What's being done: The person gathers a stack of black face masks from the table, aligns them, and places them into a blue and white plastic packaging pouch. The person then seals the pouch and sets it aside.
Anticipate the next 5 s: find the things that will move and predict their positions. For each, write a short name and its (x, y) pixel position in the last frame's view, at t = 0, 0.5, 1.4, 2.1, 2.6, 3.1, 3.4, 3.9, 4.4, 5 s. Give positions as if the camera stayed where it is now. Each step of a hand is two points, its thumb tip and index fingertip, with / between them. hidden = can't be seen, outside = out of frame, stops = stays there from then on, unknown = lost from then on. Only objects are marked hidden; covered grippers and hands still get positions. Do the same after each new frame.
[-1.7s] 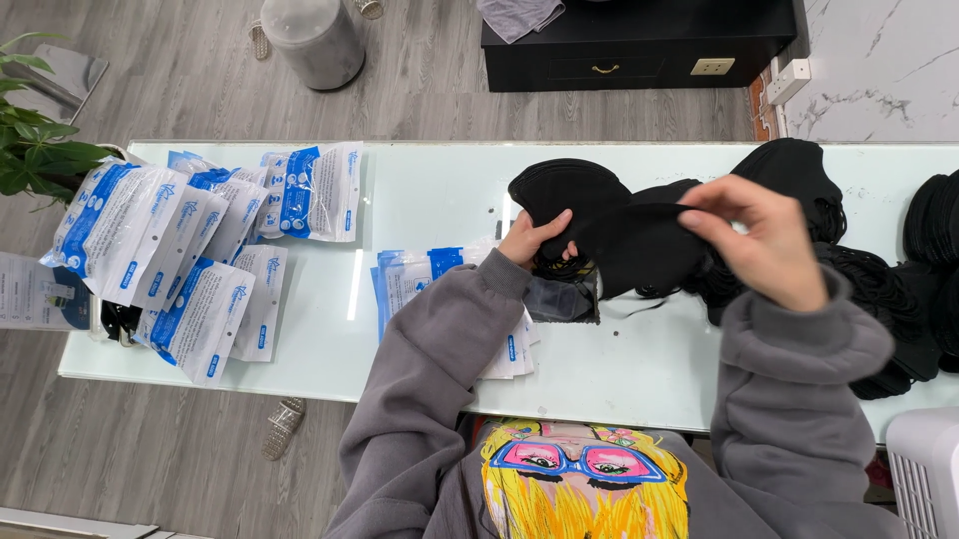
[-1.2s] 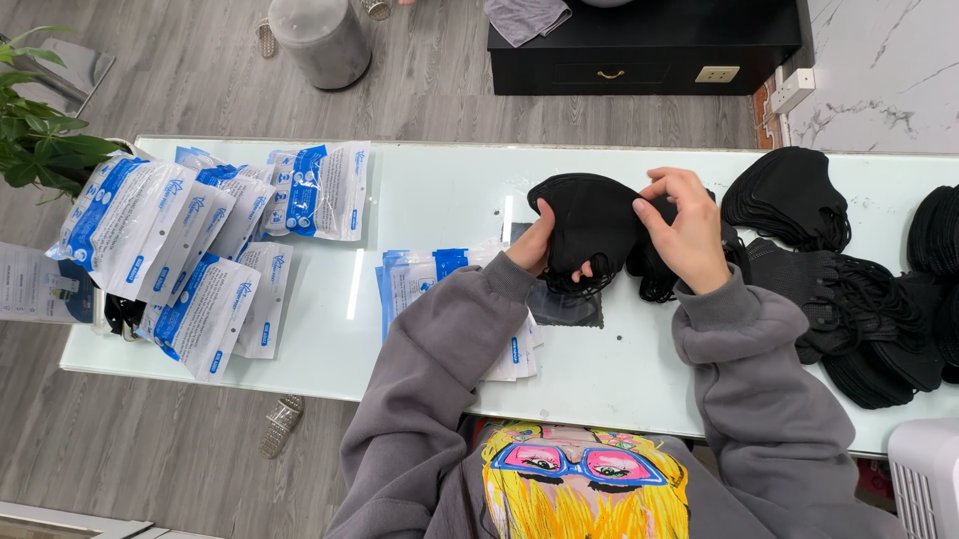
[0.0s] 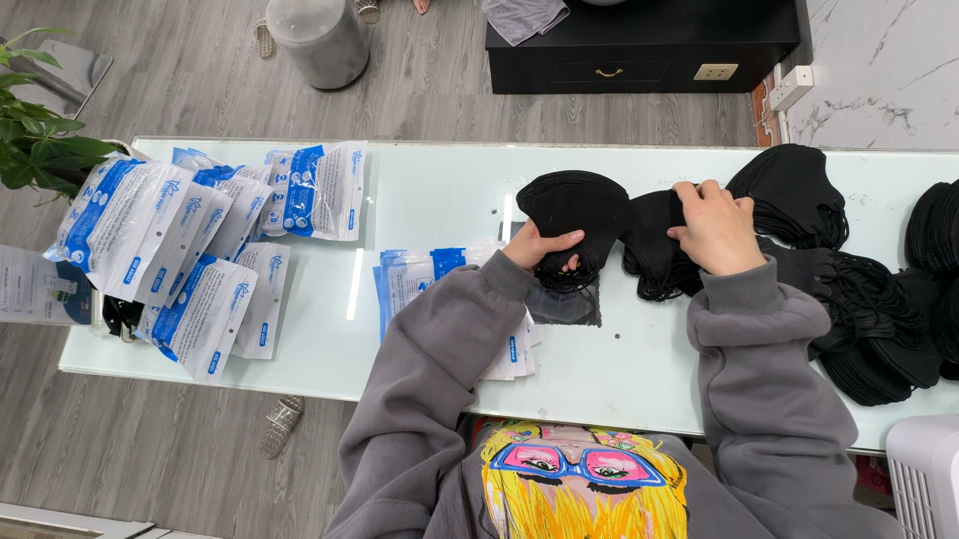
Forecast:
black face mask: (659, 231) (659, 231) (661, 225) (589, 222) (576, 212) hidden hidden hidden hidden hidden
black face mask: hidden hidden hidden hidden hidden (653, 228) (653, 228) (657, 228) (662, 228) (582, 233)
left hand: (583, 239)/(586, 209) (582, 237)/(587, 209) (579, 227)/(582, 207) (542, 207)/(574, 196) (580, 238)/(583, 208) (577, 229)/(581, 220) (578, 227)/(579, 224) (576, 223)/(579, 220) (568, 216)/(565, 212) (568, 216)/(568, 189)
right hand: (676, 234)/(679, 187) (673, 232)/(678, 185) (687, 222)/(694, 198) (612, 221)/(616, 212) (620, 207)/(629, 187) (670, 238)/(670, 186) (667, 237)/(674, 183) (684, 217)/(687, 196) (706, 210)/(701, 203) (622, 219)/(618, 208)

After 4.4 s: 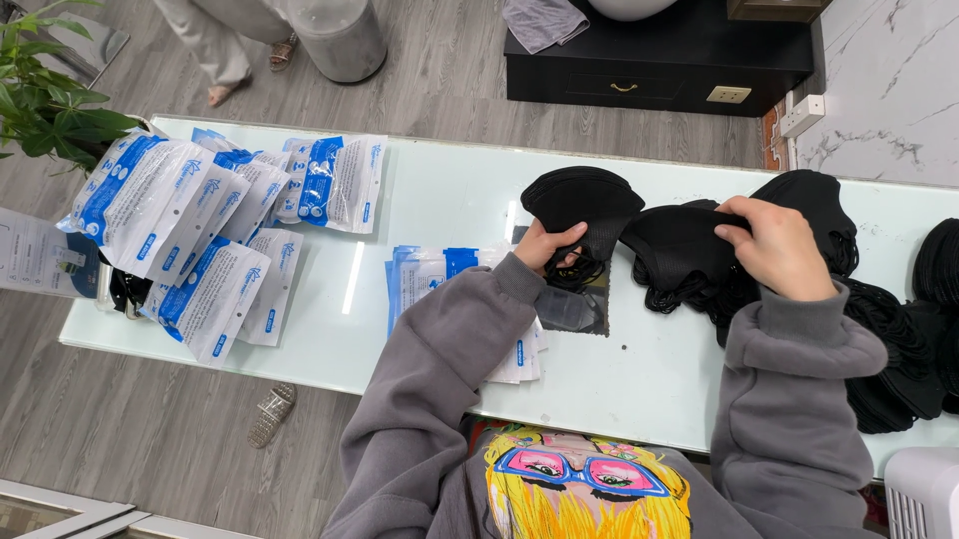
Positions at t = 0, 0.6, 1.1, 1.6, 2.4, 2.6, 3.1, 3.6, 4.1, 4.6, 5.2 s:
stack of black face masks: (584, 205) (588, 206) (592, 225) (585, 209) (582, 207) (584, 205) (578, 201) (588, 200) (594, 227) (590, 216) (585, 209)
black face mask: (679, 244) (601, 243) (594, 233) hidden hidden hidden hidden hidden hidden hidden hidden
black face mask: hidden hidden hidden (659, 242) (659, 242) (659, 242) (676, 244) (615, 244) (596, 235) hidden hidden
left hand: (586, 225)/(583, 222) (584, 226)/(585, 199) (597, 253)/(602, 215) (591, 234)/(596, 217) (591, 229)/(597, 212) (592, 229)/(596, 208) (589, 222)/(592, 227) (571, 209)/(586, 201) (600, 264)/(611, 235) (601, 250)/(605, 237) (597, 238)/(598, 232)
right hand: (725, 229)/(720, 222) (642, 232)/(639, 220) (628, 228)/(631, 222) (679, 210)/(680, 200) (671, 250)/(679, 203) (673, 251)/(681, 203) (719, 229)/(723, 227) (652, 232)/(652, 228) (626, 232)/(629, 227) (681, 253)/(683, 204) (694, 238)/(700, 212)

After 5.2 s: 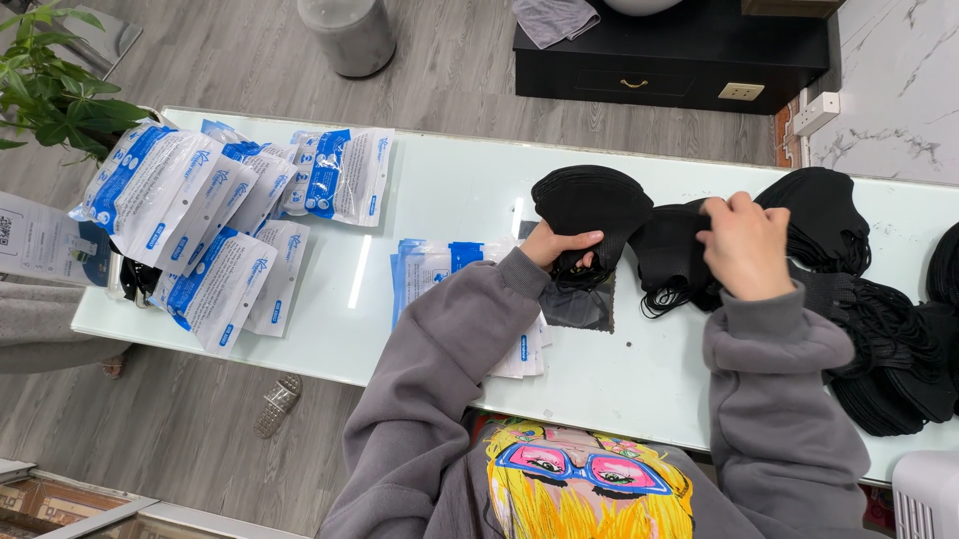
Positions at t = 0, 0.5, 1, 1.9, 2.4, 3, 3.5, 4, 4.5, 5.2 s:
stack of black face masks: (592, 207) (589, 204) (601, 224) (596, 210) (596, 209) (586, 199) (599, 218) (592, 208) (591, 207) (584, 196)
black face mask: (670, 240) (699, 241) (608, 234) hidden hidden hidden hidden hidden hidden hidden
black face mask: hidden hidden hidden (670, 240) (676, 240) (687, 238) (604, 221) hidden hidden hidden
black face mask: hidden hidden hidden hidden hidden hidden hidden (671, 237) (671, 237) (691, 237)
left hand: (603, 236)/(605, 230) (600, 224)/(605, 223) (592, 234)/(606, 211) (608, 243)/(608, 236) (604, 240)/(608, 232) (596, 219)/(602, 213) (586, 223)/(611, 217) (603, 240)/(606, 222) (603, 238)/(607, 227) (596, 220)/(599, 201)
right hand: (703, 238)/(709, 211) (760, 226)/(759, 218) (655, 225)/(653, 221) (691, 253)/(697, 203) (702, 235)/(717, 209) (730, 226)/(737, 214) (644, 218)/(640, 213) (693, 231)/(701, 190) (689, 241)/(683, 200) (747, 220)/(744, 210)

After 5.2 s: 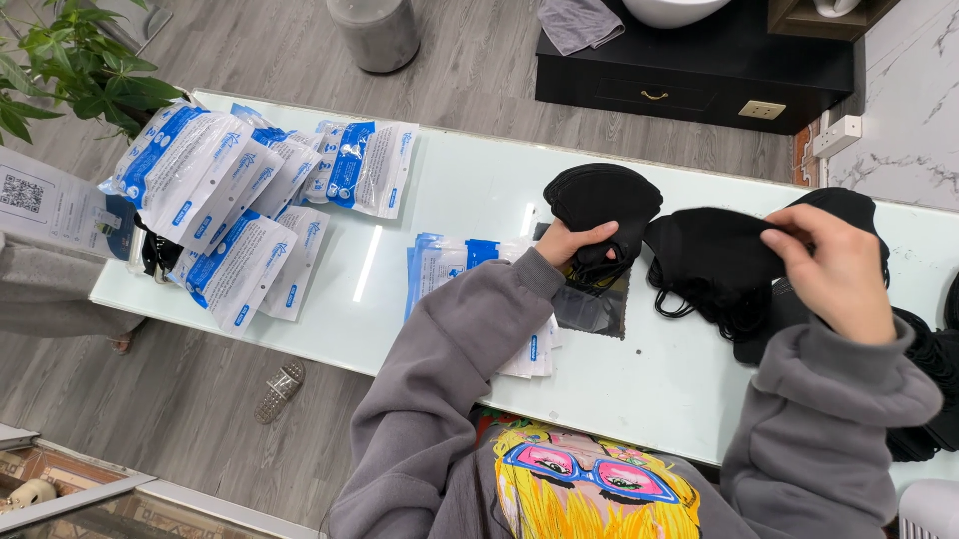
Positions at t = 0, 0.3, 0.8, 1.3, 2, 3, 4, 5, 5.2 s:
stack of black face masks: (604, 204) (606, 210) (620, 230) (615, 222) (614, 218) (614, 215) (603, 201) (614, 219) (613, 218)
black face mask: (710, 250) (693, 256) (629, 236) hidden hidden hidden hidden hidden hidden
left hand: (615, 228)/(619, 210) (610, 227)/(617, 212) (609, 245)/(622, 215) (621, 247)/(626, 225) (618, 239)/(620, 213) (619, 238)/(621, 216) (610, 230)/(616, 209) (619, 248)/(625, 229) (619, 247)/(623, 226)
right hand: (768, 236)/(766, 226) (737, 239)/(739, 232) (676, 228)/(676, 225) (695, 240)/(703, 212) (697, 261)/(713, 222) (695, 262)/(723, 224) (725, 234)/(726, 224) (695, 241)/(698, 219) (694, 263)/(708, 219)

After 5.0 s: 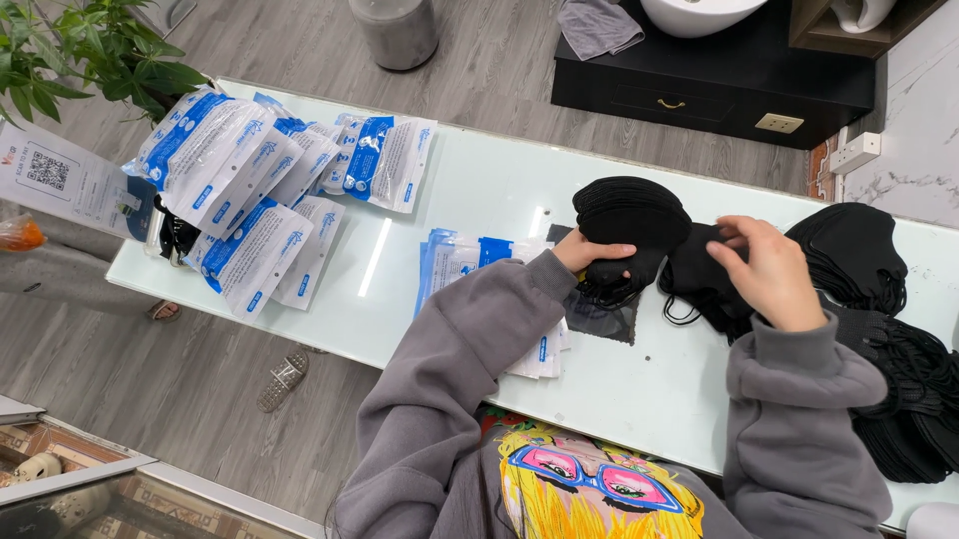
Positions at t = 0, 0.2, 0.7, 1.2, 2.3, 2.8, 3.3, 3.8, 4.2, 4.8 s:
stack of black face masks: (631, 222) (631, 221) (630, 218) (625, 216) (633, 228) (628, 223) (638, 218) (616, 239) (628, 238) (629, 236)
black face mask: (698, 260) (698, 260) (698, 260) (734, 261) (648, 240) (630, 232) hidden hidden hidden hidden
left hand: (635, 251)/(642, 233) (636, 250)/(640, 230) (636, 247)/(640, 225) (633, 242)/(636, 224) (619, 223)/(634, 214) (637, 235)/(625, 199) (641, 241)/(630, 212) (603, 196)/(603, 173) (605, 194)/(623, 190) (637, 231)/(626, 187)
right hand: (713, 248)/(717, 225) (710, 270)/(726, 226) (707, 271)/(730, 233) (786, 248)/(785, 242) (696, 236)/(694, 233) (660, 240)/(677, 215) (643, 243)/(655, 210) (624, 252)/(638, 234) (630, 244)/(653, 212) (624, 251)/(652, 220)

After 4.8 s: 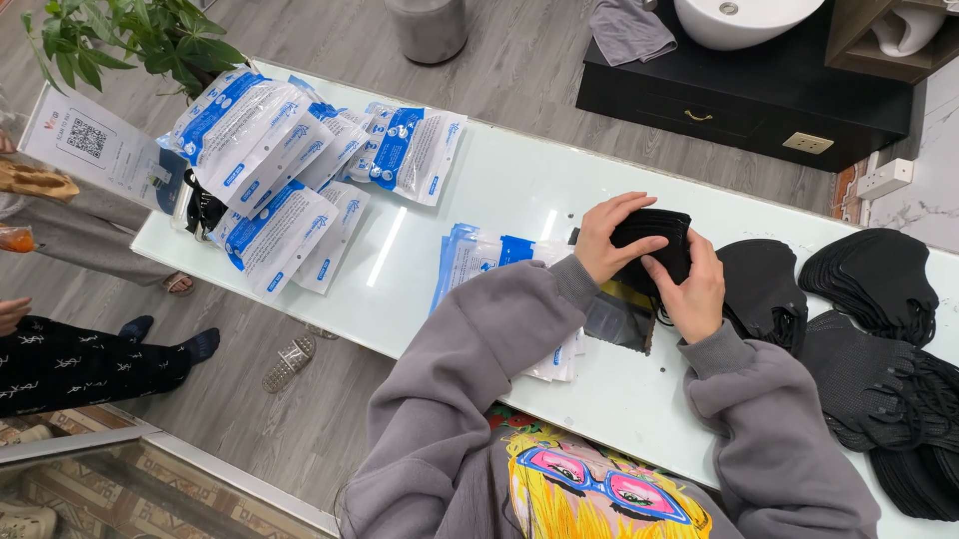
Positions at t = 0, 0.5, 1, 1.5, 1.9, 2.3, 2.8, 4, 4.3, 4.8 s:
left hand: (663, 240)/(655, 194) (667, 245)/(662, 202) (674, 258)/(664, 199) (672, 257)/(662, 198) (677, 260)/(666, 205) (670, 255)/(652, 197) (664, 246)/(635, 219) (665, 246)/(648, 192) stops
right hand: (646, 259)/(678, 230) (647, 266)/(677, 241) (641, 273)/(667, 250) (641, 262)/(662, 247) (628, 268)/(663, 247) (646, 261)/(662, 253) (638, 260)/(657, 247) (631, 266)/(653, 257) stops

